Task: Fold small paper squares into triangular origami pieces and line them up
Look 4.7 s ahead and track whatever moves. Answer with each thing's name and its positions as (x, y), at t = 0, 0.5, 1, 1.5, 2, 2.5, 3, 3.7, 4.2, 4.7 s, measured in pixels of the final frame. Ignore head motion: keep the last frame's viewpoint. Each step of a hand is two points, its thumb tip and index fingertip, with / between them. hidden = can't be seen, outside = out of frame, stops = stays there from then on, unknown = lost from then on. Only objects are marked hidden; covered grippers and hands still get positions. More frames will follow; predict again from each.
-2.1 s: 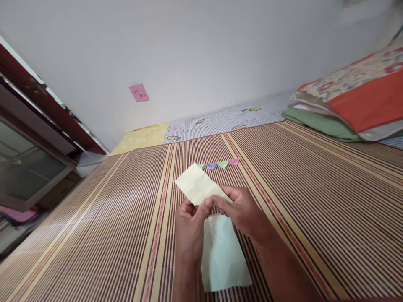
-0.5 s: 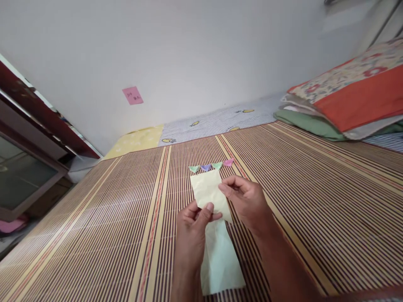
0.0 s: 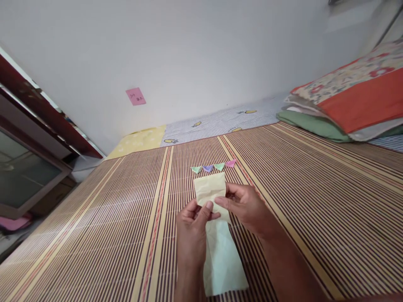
pale yellow paper square: (212, 194) (207, 217) (209, 212) (217, 198) (234, 218) (199, 201) (196, 195) (203, 194) stops
left hand: (213, 200)/(213, 199) (205, 202)/(202, 205) (175, 196)/(180, 202) (210, 200)/(220, 218) (225, 209)/(227, 210) (196, 200)/(196, 192) (198, 199)/(201, 194) (205, 199)/(209, 191) (210, 201)/(211, 192) (209, 200)/(209, 194)
right hand: (214, 198)/(209, 194) (210, 219)/(220, 225) (213, 215)/(217, 221) (223, 197)/(226, 205) (228, 200)/(225, 204) (222, 204)/(206, 204) (211, 204)/(210, 211) (216, 193)/(221, 204) (217, 191)/(222, 198) (215, 193)/(221, 201)

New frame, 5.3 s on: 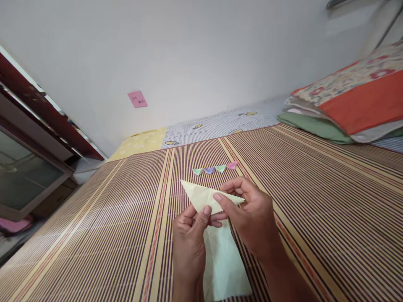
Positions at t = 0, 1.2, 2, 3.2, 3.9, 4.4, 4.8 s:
pale yellow paper square: (207, 198) (207, 199) (206, 199) (199, 199) (200, 199) (193, 198) (195, 196)
left hand: (214, 202)/(214, 198) (212, 205)/(215, 202) (210, 206)/(213, 204) (204, 205)/(208, 209) (204, 206)/(209, 212) (201, 202)/(200, 203) (203, 202)/(200, 207)
right hand: (217, 194)/(222, 193) (216, 197)/(217, 201) (226, 182)/(221, 194) (212, 200)/(202, 198) (213, 204)/(215, 210) (216, 195)/(221, 204) (218, 195)/(223, 203)

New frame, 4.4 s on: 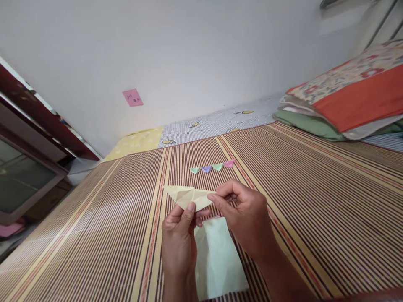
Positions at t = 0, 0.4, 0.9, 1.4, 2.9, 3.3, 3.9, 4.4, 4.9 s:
pale yellow paper square: (190, 197) (192, 195) (192, 195) (188, 195) (201, 213) (198, 212) (189, 204) (201, 198) (199, 199)
left hand: (198, 201)/(198, 202) (200, 200)/(197, 205) (194, 207)/(189, 201) (189, 204)/(184, 203) (205, 204)/(199, 205) (199, 204)/(194, 204) (191, 204)/(189, 204) (193, 201)/(195, 195) (197, 199)/(194, 198)
right hand: (213, 193)/(218, 202) (215, 193)/(220, 201) (213, 193)/(215, 193) (212, 193)/(211, 184) (207, 201)/(214, 209) (214, 198)/(211, 193) (202, 200)/(205, 175) (217, 191)/(209, 181) (218, 189)/(211, 185)

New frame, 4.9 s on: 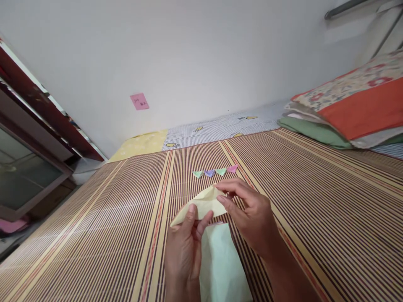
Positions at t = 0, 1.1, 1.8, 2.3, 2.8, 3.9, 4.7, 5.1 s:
pale yellow paper square: (203, 204) (198, 205) (199, 199) (202, 199) (199, 199) (208, 194) (203, 200) (196, 201)
left hand: (200, 203)/(197, 202) (195, 205)/(191, 204) (192, 208)/(187, 204) (193, 206)/(195, 196) (190, 206)/(188, 201) (206, 206)/(202, 209) (202, 207)/(196, 219) (197, 205)/(189, 218)
right hand: (222, 194)/(215, 190) (212, 202)/(222, 212) (210, 195)/(215, 177) (213, 192)/(200, 199) (226, 183)/(208, 178) (212, 196)/(207, 203) (235, 219)/(222, 215) unknown

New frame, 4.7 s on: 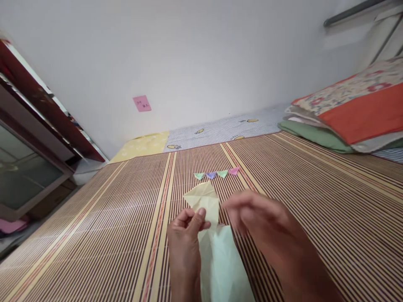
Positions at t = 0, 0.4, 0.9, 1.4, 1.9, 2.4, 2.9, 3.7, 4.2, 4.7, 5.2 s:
pale yellow paper square: (205, 202) (198, 202) (215, 204) (214, 204) (219, 210) (211, 205) (215, 208) (208, 206) (216, 207) (224, 217) (202, 206)
left hand: (205, 208)/(199, 220) (200, 206)/(192, 220) (216, 211)/(214, 220) (212, 209)/(213, 226) (221, 212)/(220, 229) (210, 209)/(208, 230) (215, 212)/(208, 231) (204, 210)/(203, 231) (211, 210)/(209, 232) (222, 215)/(222, 233) (202, 209)/(203, 223)

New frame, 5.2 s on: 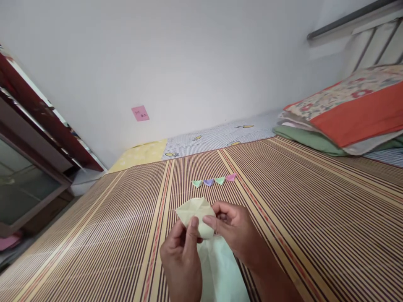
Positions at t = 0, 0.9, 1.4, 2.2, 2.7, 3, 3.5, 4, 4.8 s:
pale yellow paper square: (198, 216) (210, 217) (196, 215) (217, 218) (215, 221) (201, 219) (197, 226) (201, 228) (207, 225)
left hand: (198, 219)/(200, 233) (211, 216)/(215, 223) (198, 217)/(200, 230) (215, 224)/(215, 244) (211, 221)/(213, 241) (197, 218)/(201, 237) (193, 219)/(197, 233) (196, 218)/(203, 229) (208, 224)/(208, 240)
right hand: (203, 215)/(208, 225) (217, 199)/(220, 218) (237, 216)/(218, 215) (207, 218)/(209, 215) (216, 202)/(214, 217) (210, 211)/(213, 214) (212, 214)/(205, 221) (203, 222)/(205, 217) (204, 217)/(203, 214)

